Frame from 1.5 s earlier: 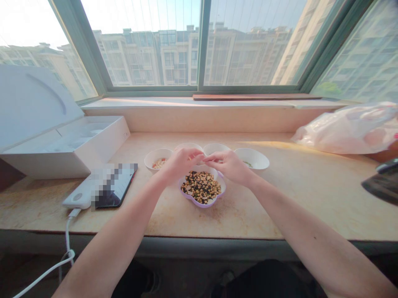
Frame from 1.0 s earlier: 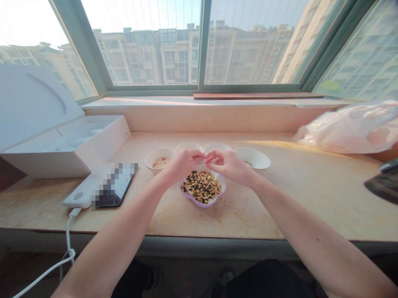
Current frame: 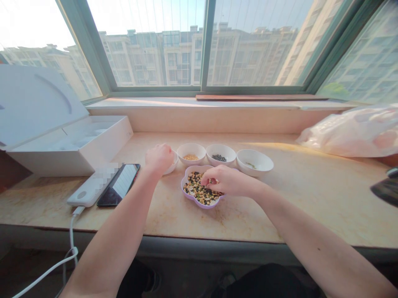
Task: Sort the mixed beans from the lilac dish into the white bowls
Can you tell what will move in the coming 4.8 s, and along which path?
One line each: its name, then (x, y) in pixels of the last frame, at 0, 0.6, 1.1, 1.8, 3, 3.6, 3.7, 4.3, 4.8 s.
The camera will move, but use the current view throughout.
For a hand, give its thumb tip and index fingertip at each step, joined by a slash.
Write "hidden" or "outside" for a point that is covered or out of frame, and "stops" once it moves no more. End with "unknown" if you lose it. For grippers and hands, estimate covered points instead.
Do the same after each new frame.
black bean: (203, 183) (214, 155) hidden hidden hidden hidden hidden hidden hidden
black bean: hidden hidden hidden hidden hidden hidden hidden (208, 178) (211, 160)
left hand: (169, 154)/(170, 156) (193, 162)/(197, 165) (201, 186)/(209, 196) (203, 186)/(209, 195) (204, 180)/(208, 183) (202, 180)/(210, 187) (203, 180)/(210, 186) (206, 178)/(212, 184) (207, 156)/(212, 154)
right hand: (211, 185)/(203, 191) (215, 157)/(213, 157) (226, 152)/(219, 150) (222, 153)/(218, 151) (218, 154)/(215, 155) (219, 153)/(217, 152) (218, 154)/(216, 152) (218, 154)/(216, 152) (208, 160)/(208, 169)

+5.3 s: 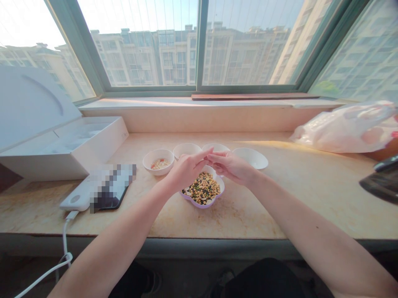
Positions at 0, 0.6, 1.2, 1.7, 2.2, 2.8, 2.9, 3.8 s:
black bean: hidden hidden (208, 180) (207, 163) (209, 167) (212, 154) hidden hidden
left hand: (206, 161)/(213, 149) (199, 182)/(206, 189) (199, 180)/(206, 186) (204, 169)/(211, 165) (210, 172)/(209, 174) (191, 181)/(197, 189) (190, 184)/(200, 189) (198, 175)/(205, 177)
right hand: (206, 156)/(210, 165) (218, 152)/(215, 151) (217, 151)/(216, 150) (213, 153)/(211, 153) (203, 175)/(211, 181) (211, 153)/(212, 156) (215, 151)/(214, 153) (217, 151)/(216, 150)

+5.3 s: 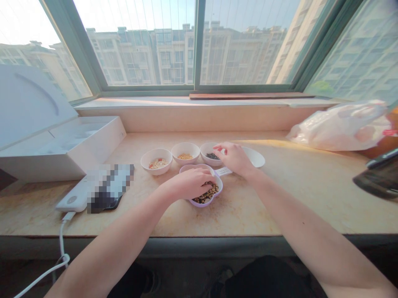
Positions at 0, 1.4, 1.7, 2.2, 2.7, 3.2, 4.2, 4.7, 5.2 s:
yellow bean: hidden (201, 160) (187, 153) hidden hidden hidden hidden hidden hidden
yellow bean: hidden hidden hidden hidden hidden (193, 183) (200, 158) (188, 152) hidden
left hand: (211, 185)/(215, 189) (198, 159)/(198, 162) (187, 151)/(189, 156) (187, 151)/(188, 157) (190, 155)/(193, 158) (189, 156)/(193, 159) (197, 156)/(198, 160) (187, 149)/(187, 156) (187, 151)/(189, 152)
right hand: (214, 151)/(212, 151) (206, 164)/(200, 164) (200, 182)/(196, 179) (197, 190)/(194, 192) (201, 186)/(195, 189) (203, 184)/(192, 189) (202, 165)/(196, 161) (205, 183)/(198, 189) (206, 181)/(197, 185)

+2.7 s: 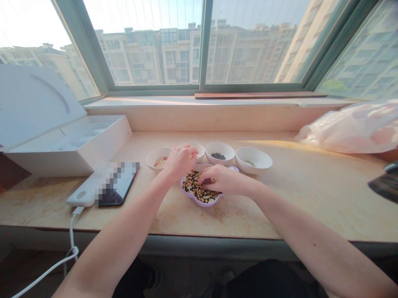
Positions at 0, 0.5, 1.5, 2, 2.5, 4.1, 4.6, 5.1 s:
yellow bean: hidden (197, 182) (205, 158) (193, 152) hidden hidden hidden hidden
black bean: hidden hidden hidden hidden (204, 180) (214, 153) hidden hidden
yellow bean: hidden hidden hidden hidden hidden (208, 174) (189, 154) hidden
left hand: (194, 154)/(198, 158) (194, 155)/(198, 158) (202, 155)/(202, 160) (192, 148)/(191, 155) (192, 150)/(194, 152) (206, 173)/(206, 178) (188, 151)/(188, 157) (191, 151)/(191, 154)
right hand: (205, 186)/(200, 189) (207, 184)/(197, 189) (207, 165)/(201, 160) (210, 182)/(203, 188) (210, 181)/(202, 184) (217, 154)/(213, 154) (199, 198)/(188, 190) (199, 191)/(194, 194)

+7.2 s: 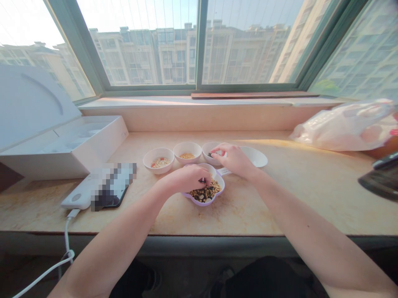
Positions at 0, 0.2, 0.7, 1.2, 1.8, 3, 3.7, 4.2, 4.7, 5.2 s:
yellow bean: hidden (207, 182) (205, 167) (188, 151) hidden hidden hidden hidden hidden hidden
yellow bean: hidden hidden hidden hidden (197, 184) (204, 157) (188, 152) hidden hidden hidden
green bean: hidden hidden hidden hidden hidden hidden hidden hidden (201, 182) (206, 163)
left hand: (202, 182)/(207, 191) (202, 183)/(207, 190) (204, 169)/(205, 173) (186, 150)/(188, 157) (188, 153)/(191, 153) (207, 160)/(208, 162) (188, 152)/(187, 159) (189, 151)/(189, 156) (189, 152)/(190, 156) (195, 157)/(199, 161)
right hand: (213, 155)/(210, 156) (212, 155)/(210, 157) (210, 157)/(207, 157) (197, 197)/(191, 187) (201, 187)/(194, 190) (202, 156)/(205, 167) (202, 191)/(200, 188) (206, 186)/(200, 190) (204, 184)/(199, 189) (208, 165)/(206, 169)

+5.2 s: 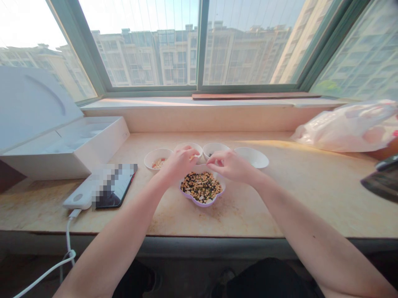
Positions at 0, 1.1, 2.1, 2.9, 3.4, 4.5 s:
green bean: (207, 164) (241, 154) hidden hidden hidden hidden
yellow bean: hidden hidden (210, 177) (191, 154) hidden hidden
black bean: hidden hidden hidden hidden (200, 184) (212, 154)
left hand: (196, 158)/(200, 161) (204, 188)/(212, 189) (205, 179)/(211, 185) (188, 153)/(190, 159) (190, 154)/(193, 157) (198, 169)/(204, 173)
right hand: (209, 166)/(207, 170) (245, 159)/(241, 159) (239, 150)/(237, 152) (204, 187)/(198, 189) (204, 185)/(201, 190) (212, 154)/(211, 158)

